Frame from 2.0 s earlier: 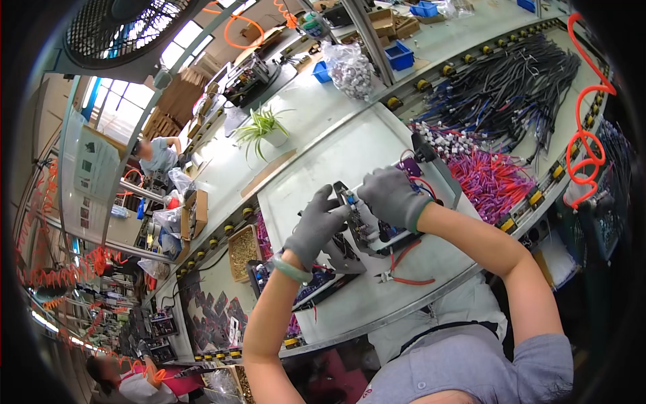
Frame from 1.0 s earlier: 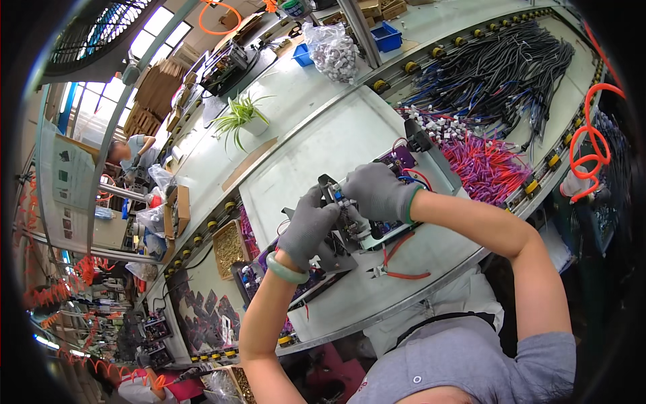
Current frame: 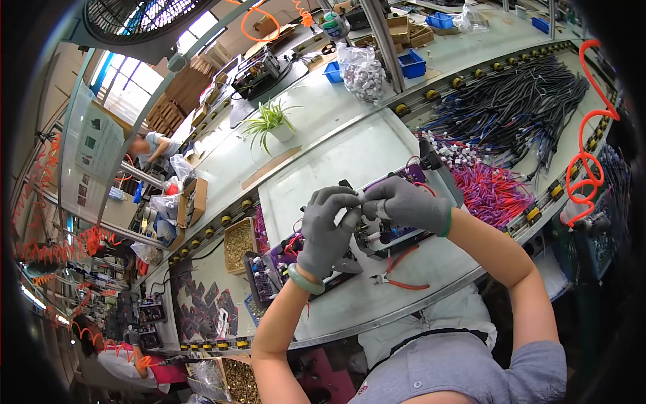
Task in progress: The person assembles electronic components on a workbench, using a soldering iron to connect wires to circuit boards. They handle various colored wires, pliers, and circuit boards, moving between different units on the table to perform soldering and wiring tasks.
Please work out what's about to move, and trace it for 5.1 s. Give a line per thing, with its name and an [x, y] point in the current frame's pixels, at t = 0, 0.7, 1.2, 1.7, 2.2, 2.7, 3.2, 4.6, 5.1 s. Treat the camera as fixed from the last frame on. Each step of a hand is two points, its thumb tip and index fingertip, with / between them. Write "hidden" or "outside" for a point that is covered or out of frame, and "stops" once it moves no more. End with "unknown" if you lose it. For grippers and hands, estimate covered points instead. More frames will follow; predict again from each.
open chassis with purple circuit board: [404, 209] [401, 208] [403, 209] [403, 209] [405, 209] [415, 192] [420, 192] [402, 211] [402, 211]
short red wire: hidden hidden hidden hidden hidden hidden hidden [449, 179] [380, 142]
short purple wire: hidden hidden hidden hidden hidden hidden hidden [462, 147] [434, 160]
left hand: [357, 209]/[354, 196] [362, 229]/[354, 222] [363, 228]/[357, 220] [361, 230]/[355, 217] [366, 227]/[361, 224] [254, 312]/[251, 309] [272, 288]/[269, 283] [426, 196]/[427, 189] [392, 157]/[391, 158]
right hand: [365, 209]/[361, 214] [371, 205]/[366, 206] [371, 205]/[368, 207] [372, 205]/[371, 209] [367, 202]/[370, 201] [445, 151]/[431, 130] [449, 156]/[435, 141] [438, 183]/[440, 177] [429, 174]/[430, 169]

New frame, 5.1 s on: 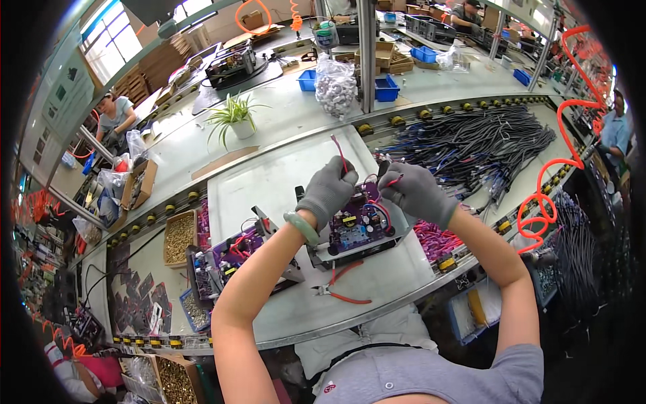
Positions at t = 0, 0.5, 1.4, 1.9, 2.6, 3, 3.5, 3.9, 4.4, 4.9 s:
short red wire: [341, 157] [350, 195] [357, 191] [359, 195] [362, 201] [369, 204] [357, 185] [360, 201] [341, 178] [342, 188]
short purple wire: [392, 182] [369, 182] stops
left hand: [351, 172]/[349, 173] [357, 212]/[359, 208] [358, 210]/[360, 203] [365, 213]/[360, 208] [364, 211]/[366, 206] [367, 216]/[372, 211] [359, 203]/[356, 199] [360, 215]/[360, 210] [356, 200]/[350, 198] [356, 205]/[347, 205]
right hand: [384, 194]/[387, 189] [379, 199]/[377, 193] [378, 203]/[378, 199] [382, 209]/[381, 204] [382, 209]/[380, 205] [378, 208]/[381, 203] [380, 209]/[377, 205] [379, 211]/[373, 207] [368, 194]/[375, 191] [366, 197]/[372, 193]

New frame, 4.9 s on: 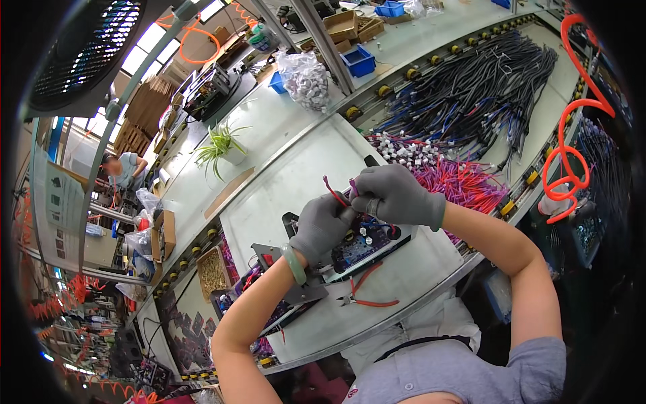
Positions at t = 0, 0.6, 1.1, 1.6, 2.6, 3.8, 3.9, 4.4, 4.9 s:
short red wire: [335, 194] [343, 205] [344, 196] hidden hidden hidden hidden hidden hidden
short purple wire: [354, 188] [352, 191] [356, 184] [370, 176] [377, 177] [366, 183] [366, 184] [369, 182] hidden
left hand: [355, 209]/[347, 210] [354, 216]/[350, 209] [357, 208]/[352, 204] [372, 187]/[365, 184] [374, 187]/[371, 188] [365, 188]/[361, 193] [364, 187]/[361, 192] [362, 185]/[362, 192] [369, 182]/[363, 188]
right hand: [358, 202]/[365, 195] [356, 206]/[362, 197] [358, 194]/[361, 188] [380, 171]/[381, 167] [389, 164]/[393, 167] [394, 180]/[386, 163] [393, 181]/[387, 165] [392, 181]/[386, 167] [388, 184]/[388, 173]

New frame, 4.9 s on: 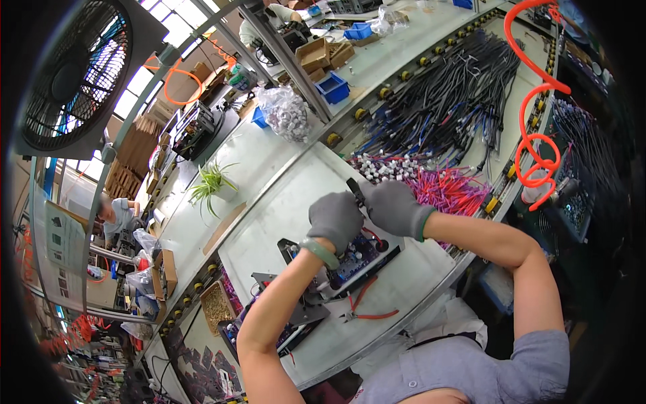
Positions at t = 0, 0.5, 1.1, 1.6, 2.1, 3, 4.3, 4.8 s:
left hand: [354, 205]/[349, 210] [346, 202]/[339, 205] [263, 316]/[260, 304] [386, 306]/[389, 297] [407, 303]/[404, 291] [398, 299]/[399, 293] [410, 296]/[407, 290] [409, 286]/[404, 277]
right hand: [371, 204]/[370, 193] [365, 197]/[364, 190] [442, 202]/[439, 201] [454, 166]/[453, 168] [447, 183]/[449, 188] [451, 198]/[451, 196] [402, 159]/[399, 156] [432, 146]/[427, 145]

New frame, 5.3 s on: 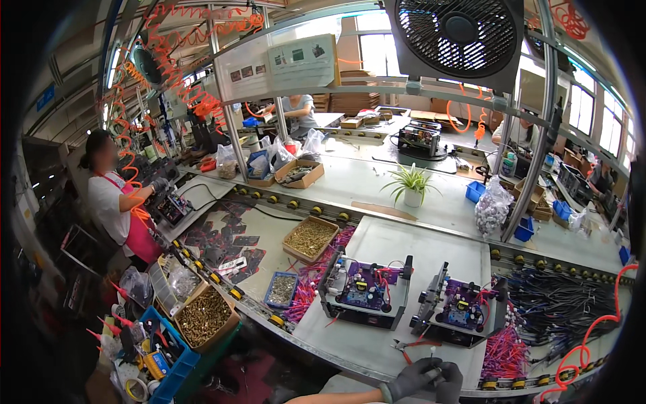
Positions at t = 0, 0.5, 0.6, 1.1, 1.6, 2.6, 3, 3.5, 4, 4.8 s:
thin wire with white connectors: [434, 356] [410, 354] [411, 354] [429, 342] [485, 289] [476, 288] [476, 287] [481, 287] [487, 287] hidden
left hand: [436, 370]/[437, 359] [417, 368]/[420, 366] [418, 369]/[420, 368] [427, 356]/[430, 350] [465, 291]/[466, 286] [452, 292]/[451, 289] [452, 294]/[449, 292] [450, 302]/[448, 288] [474, 292]/[484, 281] [446, 273]/[439, 269]
right hand: [435, 377]/[437, 365] [419, 373]/[426, 362] [423, 371]/[426, 361] [431, 359]/[437, 342] [490, 307]/[493, 293] [486, 306]/[489, 297] [487, 306]/[488, 297] [490, 307]/[490, 299] [491, 305]/[491, 299] [456, 282]/[456, 276]

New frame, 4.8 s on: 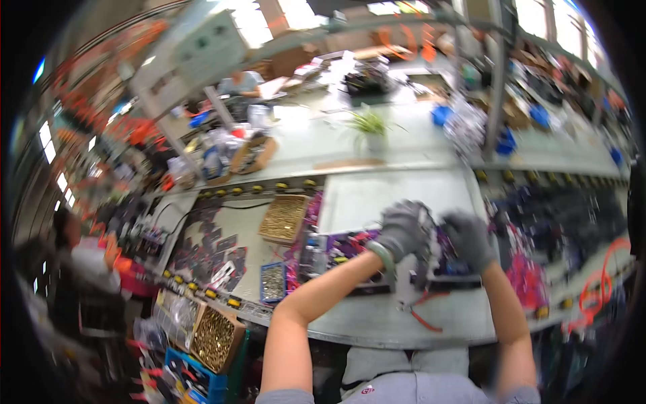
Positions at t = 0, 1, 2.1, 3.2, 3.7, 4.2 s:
open chassis with purple circuit board: [447, 258] [458, 254] [465, 232] [472, 233] stops
black power cable: hidden hidden hidden [412, 277] [471, 280] [471, 275]
left hand: [432, 219]/[424, 215] [425, 240]/[407, 240] [427, 224]/[418, 225] [324, 250]/[322, 231] [378, 256]/[381, 239] [385, 268]/[388, 261]
right hand: [446, 226]/[444, 219] [435, 236]/[436, 230] [536, 275]/[537, 269] [412, 286]/[409, 267] [403, 256]/[406, 253] [408, 264]/[412, 259]

